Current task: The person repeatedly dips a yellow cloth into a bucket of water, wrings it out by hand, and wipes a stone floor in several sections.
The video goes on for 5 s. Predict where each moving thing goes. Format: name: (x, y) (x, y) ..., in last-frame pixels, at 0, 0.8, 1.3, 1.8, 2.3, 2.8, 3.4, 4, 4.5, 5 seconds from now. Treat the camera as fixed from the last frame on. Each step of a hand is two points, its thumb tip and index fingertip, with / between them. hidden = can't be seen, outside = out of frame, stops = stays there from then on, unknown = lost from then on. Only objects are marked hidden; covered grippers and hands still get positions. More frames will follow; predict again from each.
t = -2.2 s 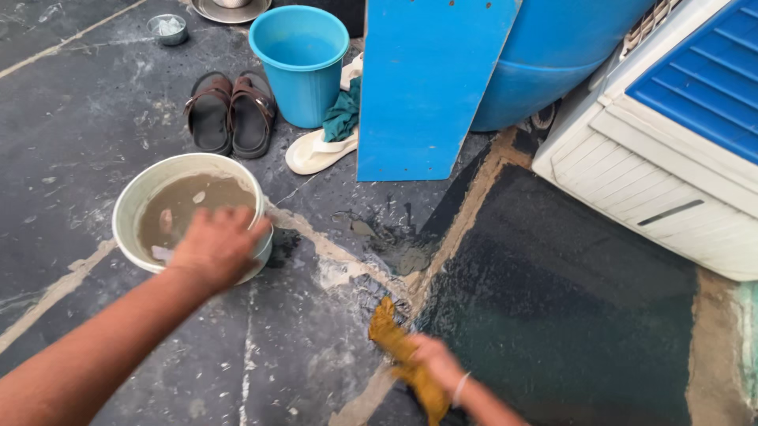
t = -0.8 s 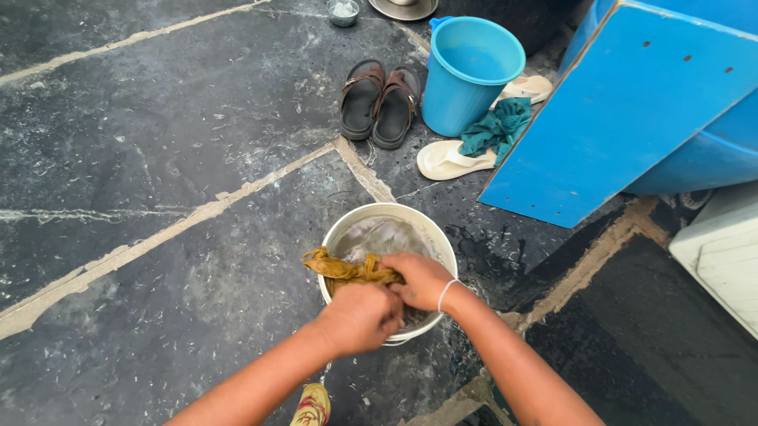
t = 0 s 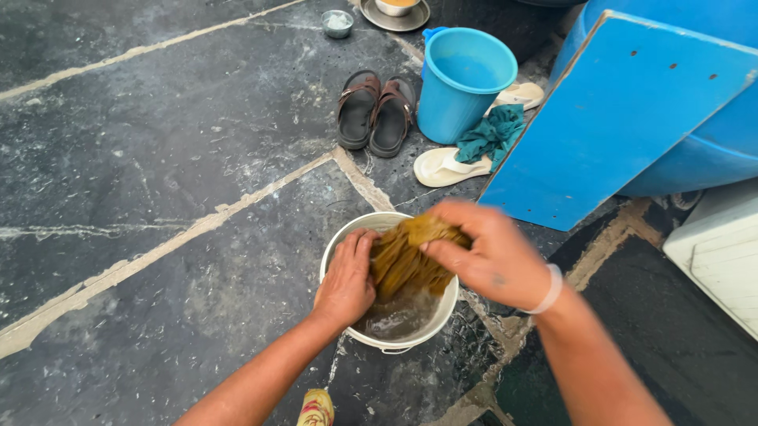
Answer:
yellow cloth: (409, 257) (386, 308) (393, 293) (480, 191) (416, 257) (389, 293) (401, 265) (407, 256) (415, 239) (397, 280)
left hand: (360, 277)/(377, 235) (373, 299)/(381, 270) (399, 319)/(416, 269) (409, 300)/(407, 284) (419, 263)/(416, 237) (377, 299)/(382, 286) (402, 250)/(404, 237) (412, 251)/(415, 221) (389, 254)/(392, 225) (381, 273)/(407, 218)
right hand: (429, 248)/(422, 237) (403, 316)/(391, 302) (407, 302)/(392, 290) (556, 160)/(558, 149) (449, 287)/(437, 262) (414, 311)/(405, 292) (430, 280)/(424, 254) (402, 293)/(425, 241) (451, 224)/(445, 200) (416, 274)/(405, 251)

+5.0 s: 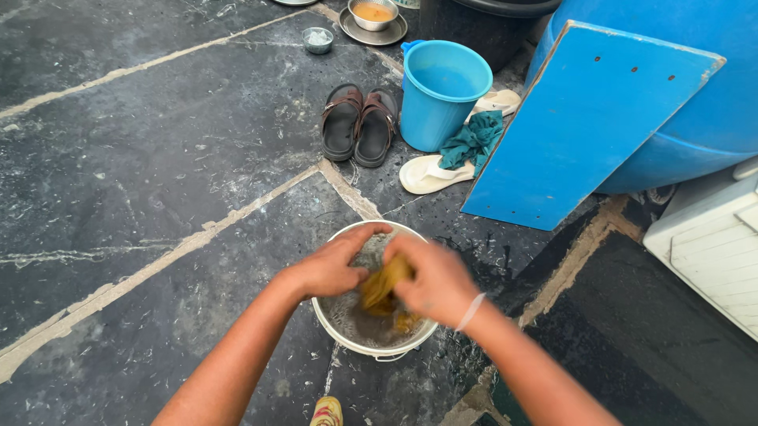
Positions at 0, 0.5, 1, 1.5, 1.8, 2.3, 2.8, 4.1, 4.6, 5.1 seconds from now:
yellow cloth: (385, 288) (388, 319) (443, 241) (401, 270) (411, 248) (380, 249) (386, 253) (392, 276) (408, 284) (397, 286)
left hand: (370, 281)/(393, 227) (410, 263)/(415, 233) (415, 319)/(423, 291) (390, 275)/(398, 232) (414, 256)/(422, 226) (371, 241)/(375, 213) (334, 225)/(341, 232) (400, 321)/(370, 267) (410, 305)/(423, 302) (418, 304)/(413, 299)
right hand: (403, 281)/(391, 258) (403, 321)/(386, 311) (506, 209)/(512, 177) (420, 302)/(417, 264) (388, 288)/(392, 235) (372, 288)/(371, 260) (417, 260)/(421, 220) (386, 249)/(397, 242) (407, 225)/(395, 213) (373, 236)/(374, 241)

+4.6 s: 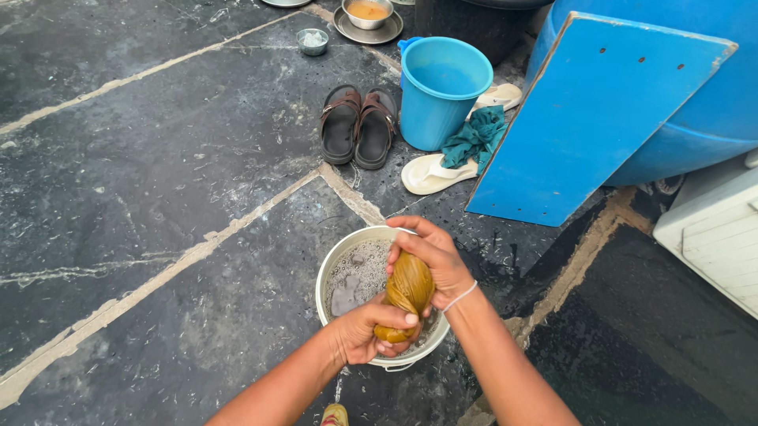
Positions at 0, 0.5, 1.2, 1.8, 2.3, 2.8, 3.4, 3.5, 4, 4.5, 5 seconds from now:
yellow cloth: (406, 293) (397, 293) (402, 274) (402, 300) (488, 265) (576, 229) (706, 317) (679, 302) (678, 344) outside (661, 367)
left hand: (408, 315)/(422, 310) (419, 311)/(413, 306) (417, 298)/(417, 295) (435, 323)/(426, 312) (408, 281)/(406, 280) (568, 259)/(547, 215) (667, 298)/(660, 284) (622, 267)/(611, 261) (560, 278)/(557, 266) outside (667, 320)/(673, 320)
right hand: (402, 234)/(389, 220) (370, 244)/(371, 249) (411, 222)/(393, 219) (363, 250)/(362, 248) (364, 234)/(367, 232) (588, 267)/(582, 248) (728, 330)/(712, 305) (715, 329)/(719, 312) outside outside (735, 371)/(720, 379)

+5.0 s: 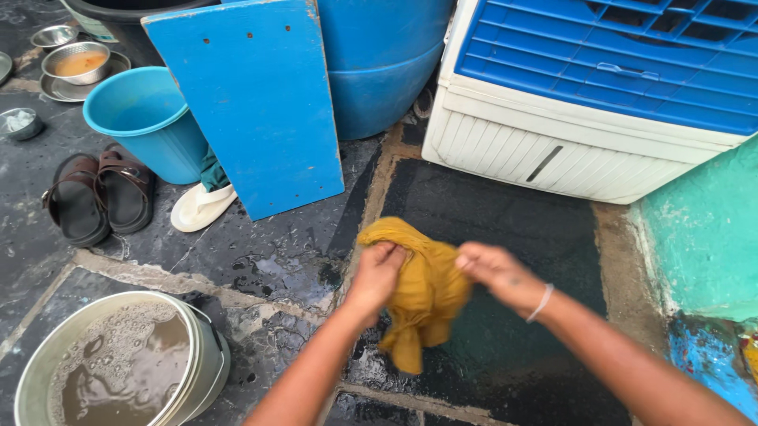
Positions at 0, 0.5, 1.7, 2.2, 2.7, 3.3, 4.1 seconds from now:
yellow cloth: (417, 288) (480, 270) (448, 244) (496, 186) (474, 233) (443, 276) (650, 311)
left hand: (402, 246)/(412, 241) (394, 315)/(393, 259) (362, 208)/(374, 215) (373, 215)/(374, 189) (314, 192)/(304, 174) (307, 205)/(298, 177) (412, 290)/(409, 260)
right hand: (464, 260)/(462, 271) (527, 244)/(524, 249) (570, 218)/(570, 220) (604, 199)/(603, 205) (663, 207)/(674, 194) (664, 221)/(665, 207) outside

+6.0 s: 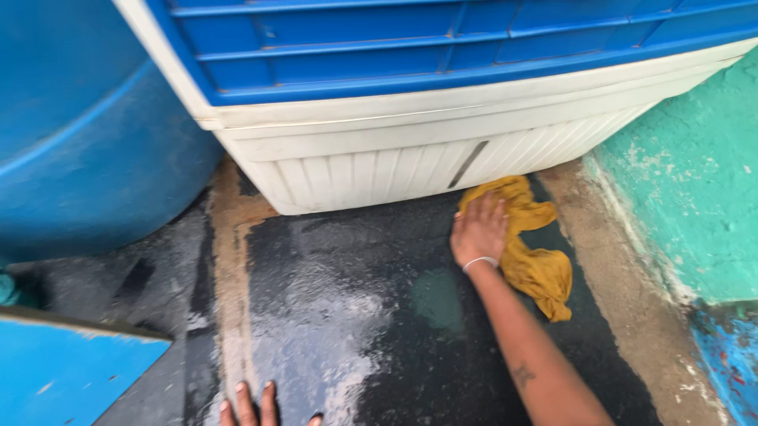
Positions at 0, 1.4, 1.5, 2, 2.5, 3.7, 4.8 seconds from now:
yellow cloth: (521, 243) (276, 232) (278, 240) (294, 403) outside (421, 236) outside
left hand: (315, 411)/(271, 386) (326, 416)/(268, 384) (323, 418)/(264, 386) outside outside outside outside
right hand: (459, 216)/(476, 199) (222, 247)/(226, 222) (223, 271)/(225, 246) outside outside (391, 228)/(412, 203) outside

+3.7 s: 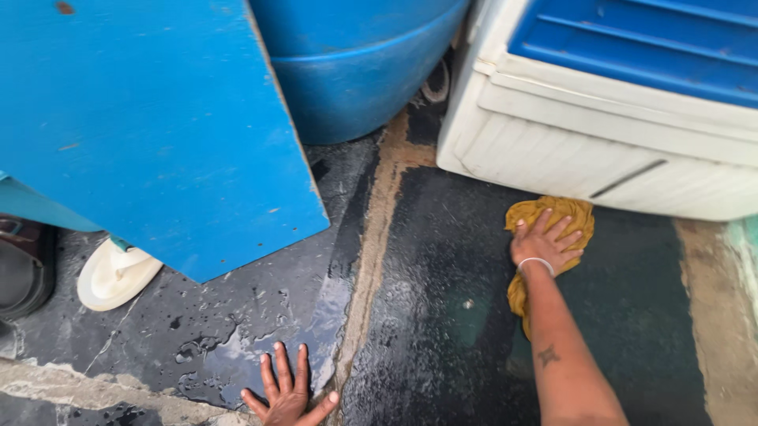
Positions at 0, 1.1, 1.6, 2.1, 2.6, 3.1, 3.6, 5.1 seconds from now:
yellow cloth: (545, 240) outside outside (510, 331) (532, 223) (399, 279) (418, 388) (725, 283)
left hand: (337, 391)/(301, 350) (325, 368)/(300, 335) (327, 379)/(300, 340) (338, 377)/(296, 342) (338, 370)/(294, 341) (336, 367)/(295, 338) (331, 368)/(292, 340) unknown
right hand: (520, 222)/(547, 208) outside outside/(508, 424) (485, 337)/(487, 307) (508, 222)/(516, 204) (365, 295)/(368, 264) (423, 423)/(404, 391) (703, 282)/(729, 269)

